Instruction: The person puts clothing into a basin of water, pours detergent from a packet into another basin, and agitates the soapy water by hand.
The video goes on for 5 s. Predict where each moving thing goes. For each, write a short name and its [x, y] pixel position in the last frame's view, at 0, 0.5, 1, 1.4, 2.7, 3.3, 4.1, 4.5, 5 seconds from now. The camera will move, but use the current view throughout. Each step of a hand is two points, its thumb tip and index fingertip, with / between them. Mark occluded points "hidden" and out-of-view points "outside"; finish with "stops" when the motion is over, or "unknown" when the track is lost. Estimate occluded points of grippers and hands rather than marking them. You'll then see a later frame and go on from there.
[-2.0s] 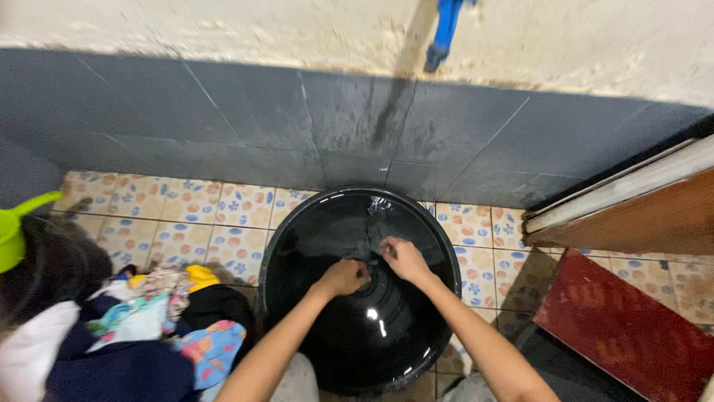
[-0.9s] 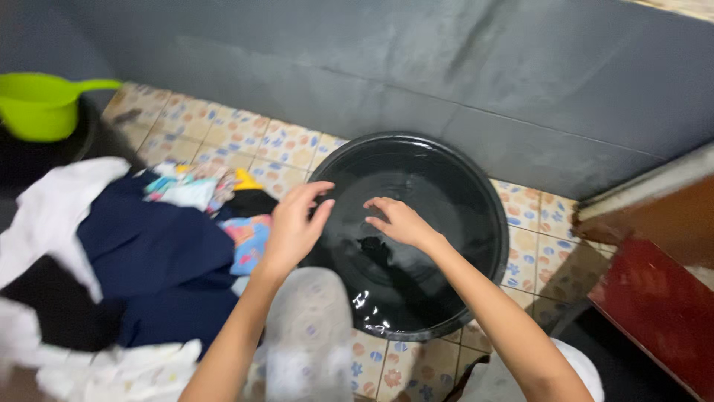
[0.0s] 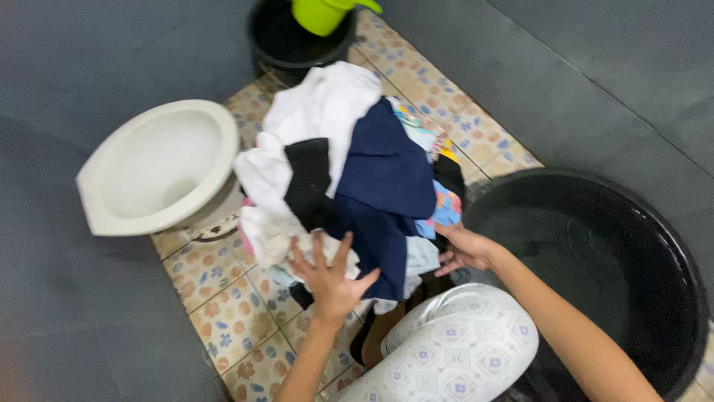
white shirt: [312, 117] [312, 117] [312, 117] [312, 117] hidden outside [547, 305] [521, 292] [503, 312]
small black cloth: [310, 181] [310, 181] [330, 209] [316, 198] [321, 204] [303, 203] [360, 228] hidden hidden
left hand: [376, 268]/[351, 235] [376, 254]/[359, 226] [371, 258]/[342, 221] [316, 211]/[316, 222] [328, 214]/[304, 197] [316, 214]/[279, 192] [634, 345]/[640, 316] [561, 322]/[561, 293] [558, 298]/[540, 270]
right hand: [436, 224]/[448, 223] [435, 217]/[432, 223] [443, 218]/[445, 220] [455, 206]/[489, 184] unknown

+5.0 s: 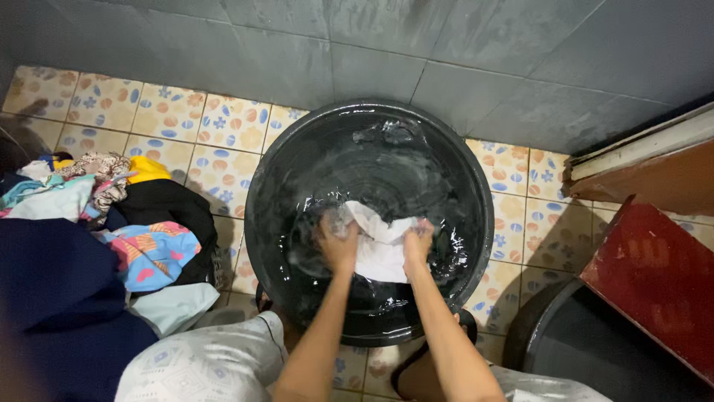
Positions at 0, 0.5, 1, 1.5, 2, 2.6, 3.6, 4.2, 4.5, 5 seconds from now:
white shirt: [377, 243] [378, 224] [374, 233] [381, 240] [389, 228] [370, 234] [397, 245] [402, 237] [384, 230] [364, 237]
left hand: [357, 228]/[330, 217] [430, 242]/[418, 243] [360, 204]/[347, 198] [387, 244]/[362, 219] [425, 241]/[418, 228] [342, 194]/[335, 197] [402, 231]/[395, 230] [396, 222]/[398, 215] [374, 261]/[372, 246] [398, 255]/[395, 237]
right hand: [407, 226]/[411, 220] [406, 209]/[378, 210] [406, 217]/[393, 217] [400, 249]/[422, 228] [410, 212]/[387, 209] [404, 219]/[397, 222] [413, 246]/[406, 246] [422, 242]/[425, 232] [408, 257]/[419, 242] [396, 267]/[404, 247]

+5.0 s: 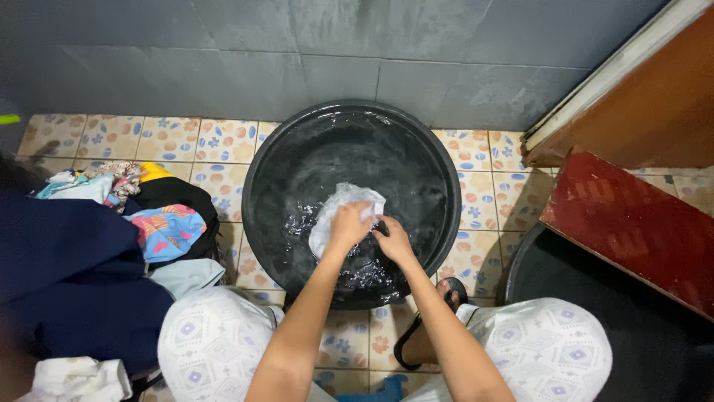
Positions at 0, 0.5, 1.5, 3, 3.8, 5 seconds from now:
white shirt: [344, 212] [345, 221] [120, 302] stops
navy blue garment: [73, 274] [73, 274] [73, 274] [144, 202] outside [37, 363]
white garment with yellow and pink print: hidden hidden hidden outside outside [245, 190]
left hand: [372, 217]/[368, 204] [360, 258]/[359, 243] [188, 220]/[178, 175] [2, 360]/outside [65, 253]/outside outside
right hand: [375, 233]/[380, 216] [371, 238]/[377, 228] [203, 206]/[196, 156] [59, 211]/[78, 191] outside [281, 166]/[290, 157]

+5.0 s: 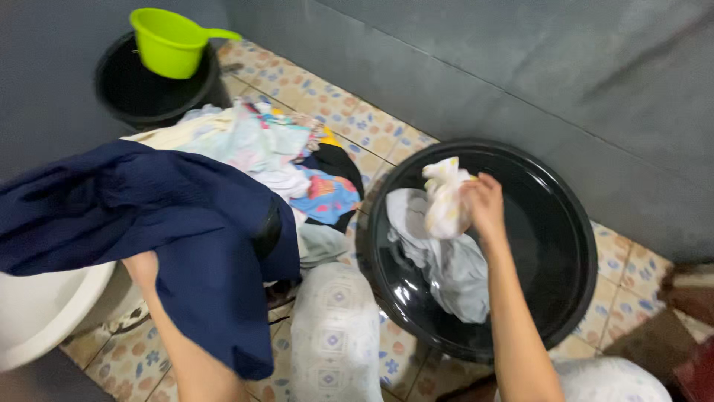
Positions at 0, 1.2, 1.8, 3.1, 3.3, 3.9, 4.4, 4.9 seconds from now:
navy blue garment: [178, 229] [163, 263] [206, 251] [208, 253] [187, 253] [207, 255] [189, 257] [212, 249]
white garment with yellow and pink print: [446, 199] [516, 309] stops
white and mint patterned clothes: [254, 145] [254, 145] [254, 145] [434, 183] [454, 227] [465, 233] [450, 243] [495, 222]
left hand: [174, 228]/[159, 214] [126, 267]/[115, 257] [241, 225]/[178, 193] [271, 228]/[220, 190] [270, 227]/[219, 189] [271, 227]/[222, 193] [273, 226]/[218, 187] [234, 217]/[175, 202]
right hand: [466, 189]/[473, 185] [365, 182]/[374, 164] [237, 183]/[217, 152] [460, 150]/[457, 139] [467, 210]/[487, 184] [430, 257]/[438, 233] [432, 244]/[439, 236] [235, 170]/[223, 123]

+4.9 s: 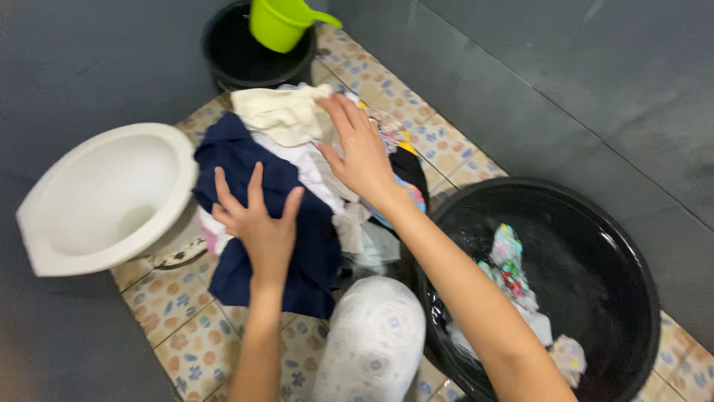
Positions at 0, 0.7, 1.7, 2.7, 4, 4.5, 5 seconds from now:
navy blue garment: [268, 218] [297, 181] [263, 191] [263, 191] [263, 191] [263, 191] [283, 187]
cream garment: [284, 114] [398, 66] [545, 313] [500, 313] [507, 267] [502, 247] [502, 247]
left hand: [301, 193]/[254, 165] [265, 164]/[237, 140] [533, 285]/[541, 247] [496, 309]/[498, 289] [484, 266]/[483, 261] [391, 174]/[390, 113] [270, 181]/[256, 141]
right hand: [317, 149]/[322, 100] [441, 67]/[438, 40] [594, 286]/[605, 280] [538, 297]/[536, 295] [503, 289]/[506, 287] [428, 200]/[431, 178] [368, 196]/[369, 158]

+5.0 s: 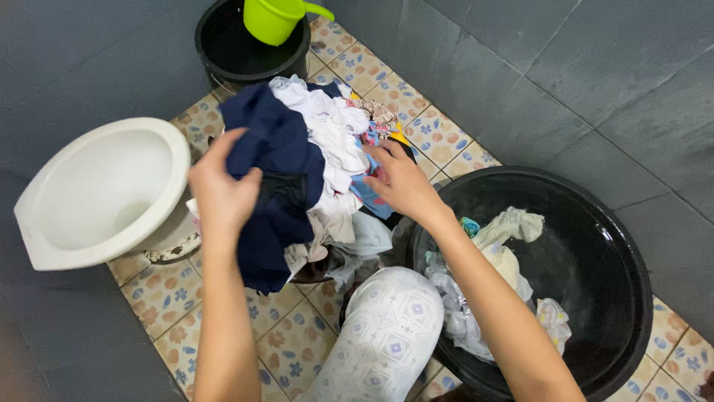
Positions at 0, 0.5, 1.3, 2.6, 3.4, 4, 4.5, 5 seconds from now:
navy blue garment: [273, 179] [418, 149] [445, 144] stops
small black cloth: hidden [251, 195] [251, 195] [239, 185] [265, 157] stops
white garment with tag: [335, 151] [335, 151] [335, 151] [313, 118] [639, 185] [563, 288] [518, 293] [499, 311]
left hand: [257, 170]/[242, 127] [414, 110]/[385, 62] [326, 130]/[327, 113] [222, 181]/[212, 167] [521, 263]/[520, 206] [526, 246]/[535, 227] [505, 296]/[505, 270] [484, 295]/[470, 272]
right hand: [361, 186]/[361, 146] [446, 143]/[456, 112] [441, 111]/[462, 87] [381, 89]/[364, 76] outside [585, 285]/[608, 278] [490, 288]/[506, 284] [498, 293]/[494, 299]

